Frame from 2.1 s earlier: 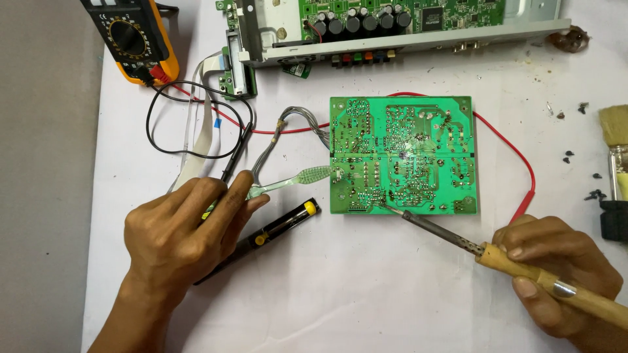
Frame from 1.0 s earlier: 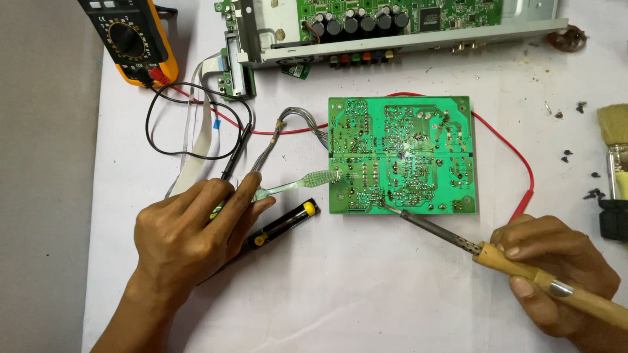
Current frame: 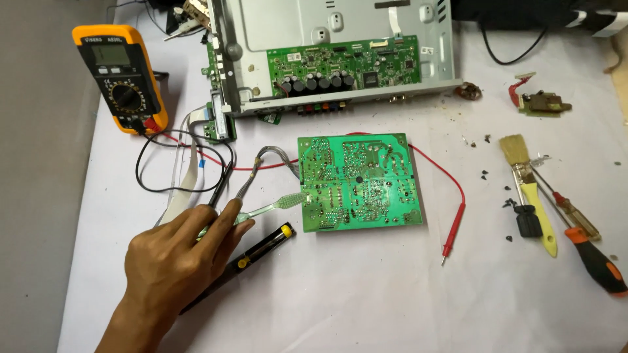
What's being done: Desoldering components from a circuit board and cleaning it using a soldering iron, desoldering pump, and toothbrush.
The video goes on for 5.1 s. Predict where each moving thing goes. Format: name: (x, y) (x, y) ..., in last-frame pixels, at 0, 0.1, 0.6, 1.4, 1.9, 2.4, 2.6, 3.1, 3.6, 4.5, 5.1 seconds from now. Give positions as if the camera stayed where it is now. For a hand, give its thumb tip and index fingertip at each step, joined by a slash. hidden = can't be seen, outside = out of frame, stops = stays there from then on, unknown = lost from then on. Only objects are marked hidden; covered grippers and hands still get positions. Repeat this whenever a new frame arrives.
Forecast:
wooden-handled soldering iron: (516, 221) (522, 218) (552, 201) (461, 234) (478, 226) (448, 244) (448, 243) (448, 244) (450, 243) (447, 242) (469, 234)
translucent green toothbrush: (252, 213) (252, 211) (257, 216) (269, 221) (280, 245) (283, 241) (283, 240) (282, 239) (281, 238) (281, 237) (299, 226)
left hand: (251, 217)/(235, 207) (250, 216)/(234, 204) (256, 219)/(243, 202) (271, 223)/(257, 212) (283, 246)/(264, 236) (283, 243)/(271, 229) (282, 242)/(270, 228) (282, 240)/(269, 226) (281, 240)/(269, 225) (281, 238)/(269, 224) (298, 231)/(289, 214)

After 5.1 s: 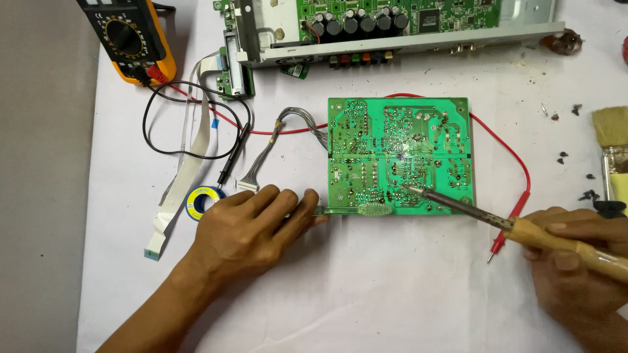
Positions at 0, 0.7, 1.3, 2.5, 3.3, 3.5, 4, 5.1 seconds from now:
wooden-handled soldering iron: (525, 232) (537, 227) (533, 228) (497, 242) (509, 241) (507, 239) (500, 238) (499, 238)
translucent green toothbrush: (324, 210) (324, 209) (327, 214) (286, 157) (287, 158) (286, 159) (292, 163) (291, 163)
left hand: (321, 215)/(313, 194) (318, 208)/(311, 196) (323, 212)/(316, 198) (285, 163)/(266, 148) (285, 162)/(266, 150) (284, 163)/(266, 149) (288, 166)/(269, 154) (289, 167)/(269, 154)
right hand: (563, 253)/(555, 231) (578, 243)/(569, 231) (573, 245)/(544, 245) (531, 257)/(532, 241) (542, 252)/(542, 240) (542, 256)/(546, 239) (533, 251)/(539, 239) (534, 254)/(533, 237)

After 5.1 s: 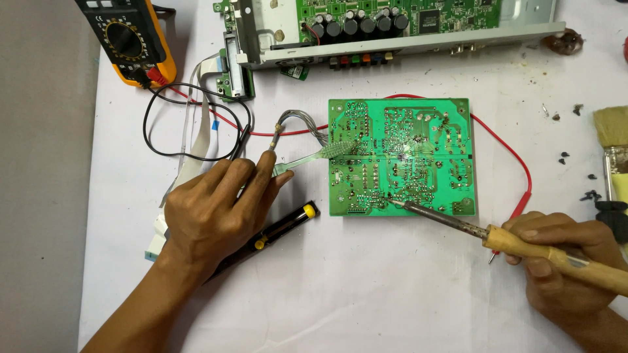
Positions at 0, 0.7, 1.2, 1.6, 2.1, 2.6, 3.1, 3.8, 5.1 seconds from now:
wooden-handled soldering iron: (500, 239) (547, 221) (529, 234) (499, 237) (498, 237) (508, 235) (539, 221) (545, 216) (555, 207)
translucent green toothbrush: (291, 165) (308, 175) (279, 151) (283, 159) (291, 165) (297, 174) (320, 202) (303, 167) (252, 208)
left hand: (289, 169)/(269, 157) (304, 171)/(286, 172) (276, 156)/(253, 150) (281, 165)/(257, 157) (287, 171)/(267, 158) (295, 180)/(274, 165) (322, 204)/(296, 193) (297, 168)/(284, 161) (163, 162)/(170, 151)
right hand: (535, 256)/(535, 238) (587, 230)/(552, 240) (570, 257)/(555, 233) (535, 254)/(536, 237) (533, 253)/(534, 236) (542, 247)/(543, 234) (580, 245)/(571, 223) (588, 238)/(577, 218) (599, 222)/(570, 223)

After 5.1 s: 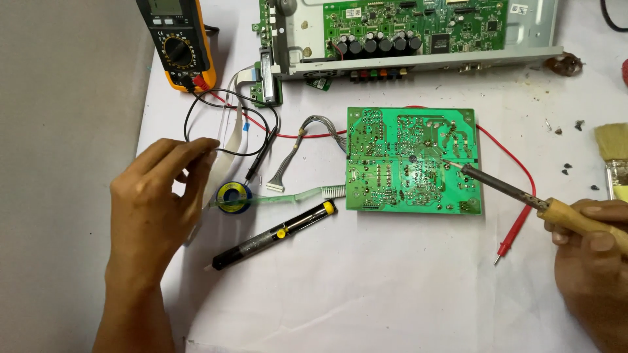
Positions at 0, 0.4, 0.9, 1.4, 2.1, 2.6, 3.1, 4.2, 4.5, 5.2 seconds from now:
wooden-handled soldering iron: (558, 213) (556, 215) (561, 214) (563, 213) (581, 212) (575, 210) (572, 211) (522, 241) (509, 251) (502, 249)
blue and yellow solder wire spool: (234, 197) (234, 197) (234, 197) (234, 197) (234, 197) (232, 195) (159, 158) (338, 216) (348, 215) (361, 220)
left hand: (206, 152)/(213, 143) (230, 162)/(227, 161) (211, 164)/(212, 166) (231, 167)/(239, 163) (220, 166)/(211, 164) (233, 206)/(244, 180) (178, 154)/(182, 143) (358, 201)/(359, 192) (366, 200)/(370, 190) (367, 199)/(375, 196)
right hand: (599, 225)/(573, 229) (603, 237)/(588, 219) (610, 241)/(593, 218) (610, 243)/(594, 215) (625, 237)/(608, 212) (614, 220)/(605, 213) (616, 233)/(605, 214) (558, 261)/(552, 241) (537, 263)/(532, 249) (533, 269)/(532, 250)

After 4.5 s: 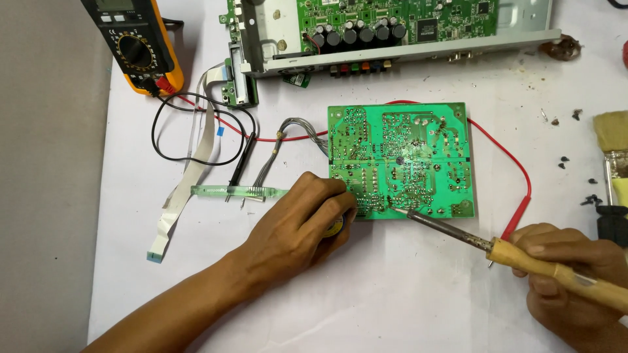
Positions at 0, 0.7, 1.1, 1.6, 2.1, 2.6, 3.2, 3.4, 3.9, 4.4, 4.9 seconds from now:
blue and yellow solder wire spool: (333, 227) (347, 231) stops

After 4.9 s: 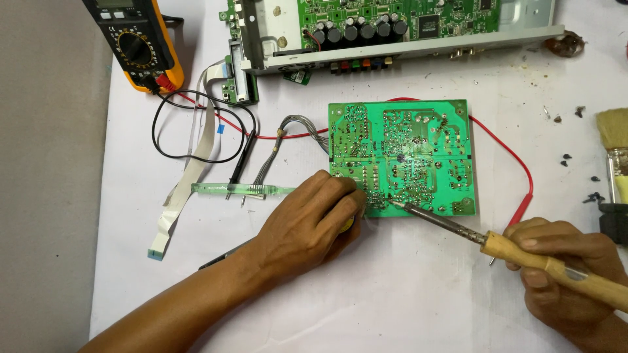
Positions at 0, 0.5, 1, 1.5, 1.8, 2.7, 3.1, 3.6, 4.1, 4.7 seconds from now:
wooden-handled soldering iron: (498, 246) (503, 244) (553, 211) (536, 219) (523, 225) (510, 224) stops
blue and yellow solder wire spool: (346, 225) (343, 220) (233, 174) (252, 190) (252, 184) (284, 216) (285, 219) (320, 253) (352, 283) (352, 283)
black and yellow desoldering pump: (220, 258) (220, 258) (220, 258) (220, 258) (220, 258) (220, 258) (220, 258) (220, 258) (220, 258) (265, 239)
left hand: (356, 204)/(361, 200) (354, 202)/(359, 196) (259, 149)/(253, 149) (282, 176)/(278, 174) (281, 173)/(277, 168) (313, 203)/(310, 196) (312, 208)/(311, 197) (372, 297)/(364, 291) (328, 230)/(316, 229) (279, 250)/(266, 233)
right hand: (530, 268)/(524, 244) (535, 264)/(532, 245) (602, 235)/(586, 215) (582, 242)/(567, 221) (575, 250)/(548, 221) (549, 238)/(536, 218) (549, 239)/(535, 218) (550, 238)/(535, 218) (552, 243)/(538, 219) (549, 236)/(537, 219)

